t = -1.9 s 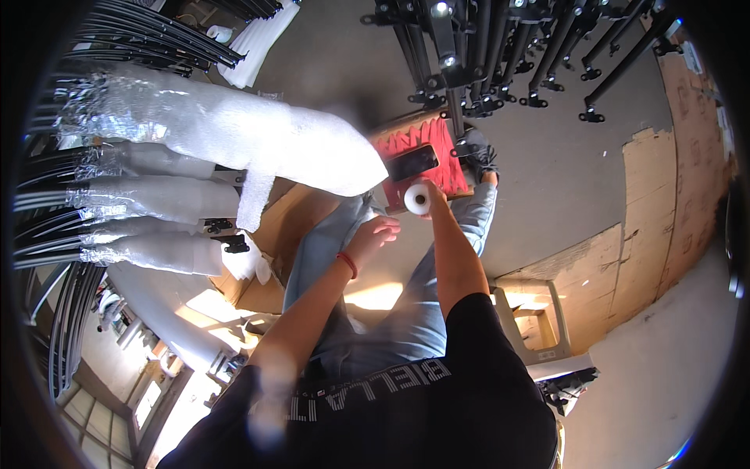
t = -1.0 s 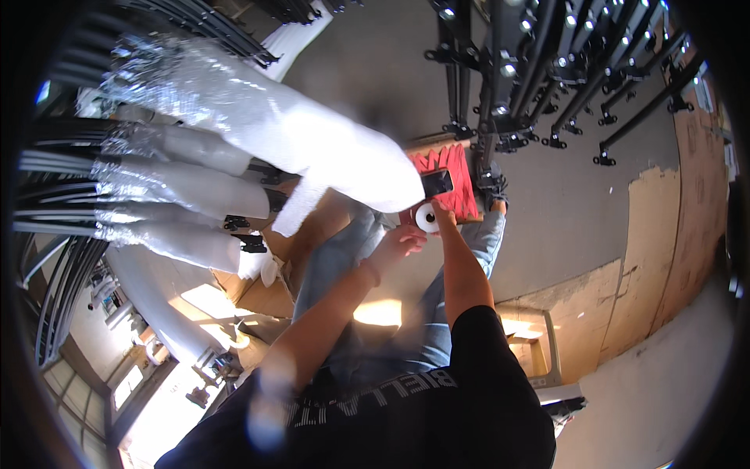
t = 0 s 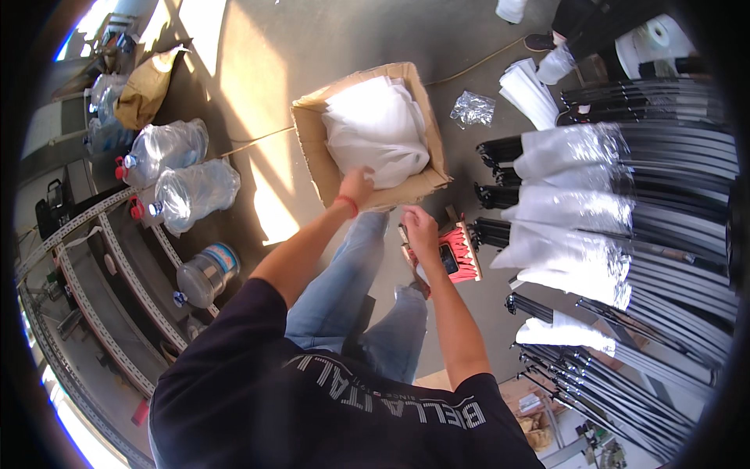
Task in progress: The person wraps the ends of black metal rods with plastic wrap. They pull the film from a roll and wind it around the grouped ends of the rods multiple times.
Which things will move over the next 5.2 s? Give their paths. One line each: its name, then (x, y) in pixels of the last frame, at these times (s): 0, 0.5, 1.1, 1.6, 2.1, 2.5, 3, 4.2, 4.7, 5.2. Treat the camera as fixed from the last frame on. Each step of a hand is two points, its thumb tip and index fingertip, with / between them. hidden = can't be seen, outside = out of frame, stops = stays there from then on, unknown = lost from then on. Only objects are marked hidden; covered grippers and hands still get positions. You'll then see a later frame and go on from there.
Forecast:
roll of plastic wrap: (445, 285) (445, 285) (445, 285) (445, 285) (445, 285) (445, 285) (445, 285) (445, 285) (445, 285) (447, 340)
white foam sheet: (375, 129) (375, 129) (383, 131) (378, 134) (459, 353) outside outside (444, 421) (388, 303) (421, 249)
left hand: (367, 183)/(370, 173) (334, 148)/(328, 132) (365, 136)/(371, 124) (369, 158)/(370, 147) (418, 364)/(419, 362) outside unknown
right hand: (409, 212)/(404, 209) (389, 203)/(385, 201) (396, 196)/(391, 195) (400, 211)/(393, 209) (435, 365)/(461, 351) outside unknown

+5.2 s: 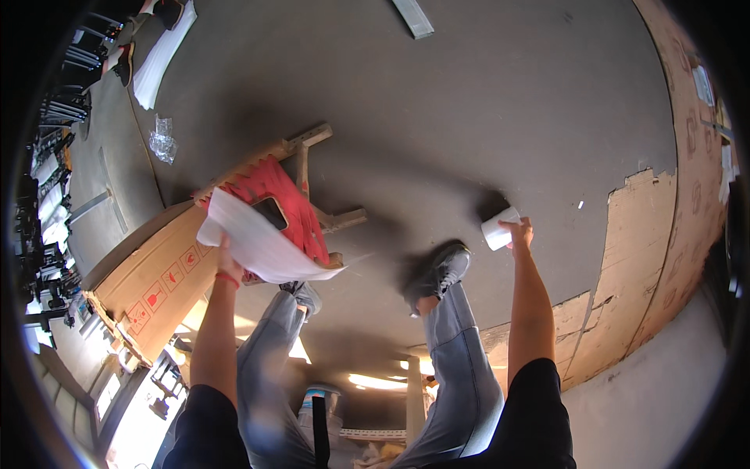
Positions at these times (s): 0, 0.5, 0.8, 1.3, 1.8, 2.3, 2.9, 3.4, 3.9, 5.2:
roll of plastic wrap: (500, 229) (352, 151) (363, 145) (365, 204) (323, 186) (294, 208) (294, 208) hidden hidden hidden
white foam sheet: (260, 244) (286, 232) (309, 186) (286, 232) (300, 273) (290, 322) hidden hidden hidden hidden
red woven wooden stool: (272, 209) (295, 191) (330, 169) (335, 187) stops
left hand: (222, 231)/(234, 227) (251, 218)/(258, 211) (280, 163)/(286, 160) (249, 223)/(266, 217) (277, 265)/(288, 257) (284, 329)/(290, 317) unknown
right hand: (499, 224)/(517, 218) (395, 160)/(376, 148) (404, 157)/(385, 141) (394, 198)/(393, 188) (345, 190)/(368, 190) (319, 286)/(333, 260) unknown

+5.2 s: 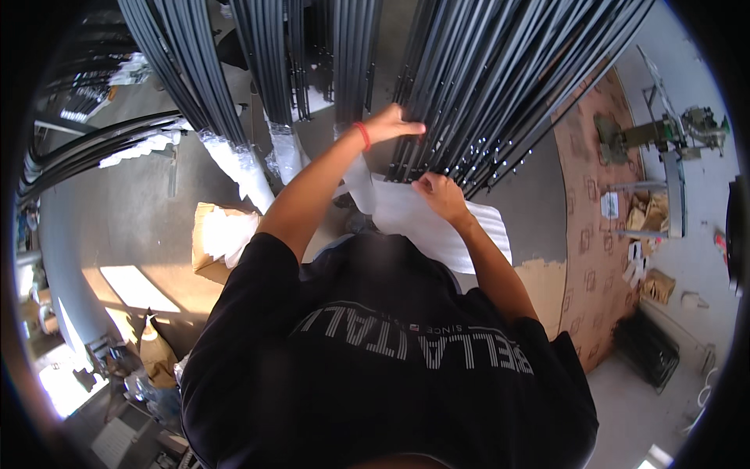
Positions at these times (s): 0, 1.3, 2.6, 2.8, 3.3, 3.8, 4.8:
white foam sheet: (434, 227) (437, 203) (413, 244) (409, 241) (408, 244) (417, 261) (420, 248)
bundle of black metal rods: (422, 76) outside (404, 26) (408, 27) (404, 26) (418, 40) (426, 97)
left hand: (425, 133)/(425, 131) (401, 135)/(408, 129) (415, 160)/(426, 138) (414, 175)/(429, 145) (399, 198)/(408, 191) (424, 156)/(433, 146) (417, 188)/(412, 179)
right hand: (416, 185)/(423, 186) (443, 168)/(444, 169) (398, 205)/(398, 192) (390, 203)/(388, 193) (391, 203)/(384, 195) (395, 217)/(393, 218) (420, 206)/(410, 188)

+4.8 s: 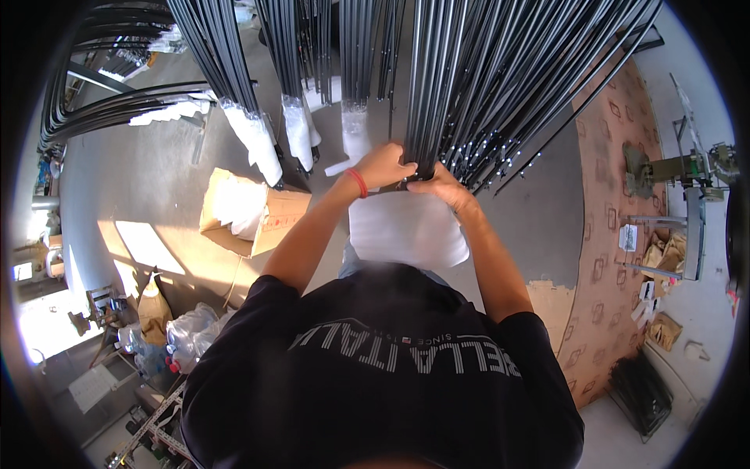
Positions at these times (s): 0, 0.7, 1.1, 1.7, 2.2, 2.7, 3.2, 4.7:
white foam sheet: (407, 230) (415, 232) (419, 240) (432, 237) (411, 249) (403, 231) (410, 231) (422, 240)
bundle of black metal rods: (429, 82) (433, 92) (430, 114) (429, 132) (425, 137) (435, 133) (439, 124) (434, 121)
left hand: (411, 169)/(408, 161) (419, 164)/(428, 155) (425, 164)/(442, 156) (428, 160)/(442, 163) (428, 175)/(432, 169) (440, 169)/(443, 167) (447, 170)/(447, 167) (430, 164)/(438, 178)
right hand: (411, 187)/(405, 169) (413, 185)/(411, 173) (436, 217)/(431, 227) (426, 219)/(433, 217) (430, 215)/(437, 210) (425, 193)/(432, 202) (438, 194)/(441, 201) (440, 196)/(448, 203)

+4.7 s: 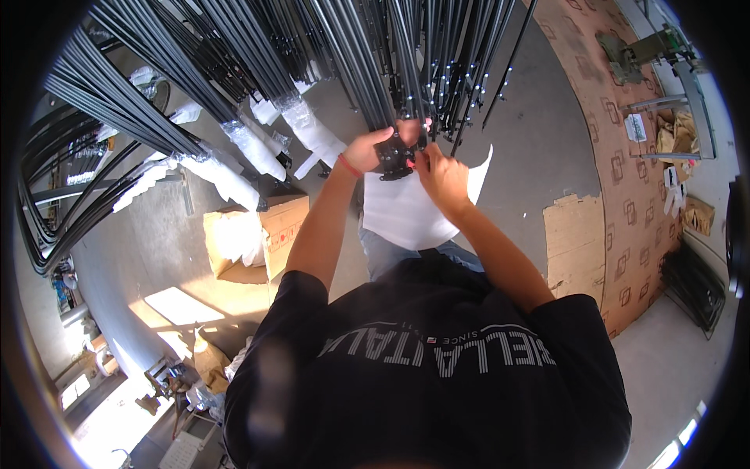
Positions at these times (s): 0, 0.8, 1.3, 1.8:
white foam sheet: (416, 209) (390, 220) (393, 217) (424, 203)
bundle of black metal rods: (375, 80) (377, 74) (375, 74) (374, 64)
left hand: (389, 127)/(405, 138) (400, 126)/(415, 126) (402, 128)/(408, 129) (405, 127)/(407, 129)
right hand: (417, 156)/(429, 159) (404, 171)/(408, 171) (403, 172)/(415, 164) (404, 158)/(412, 156)

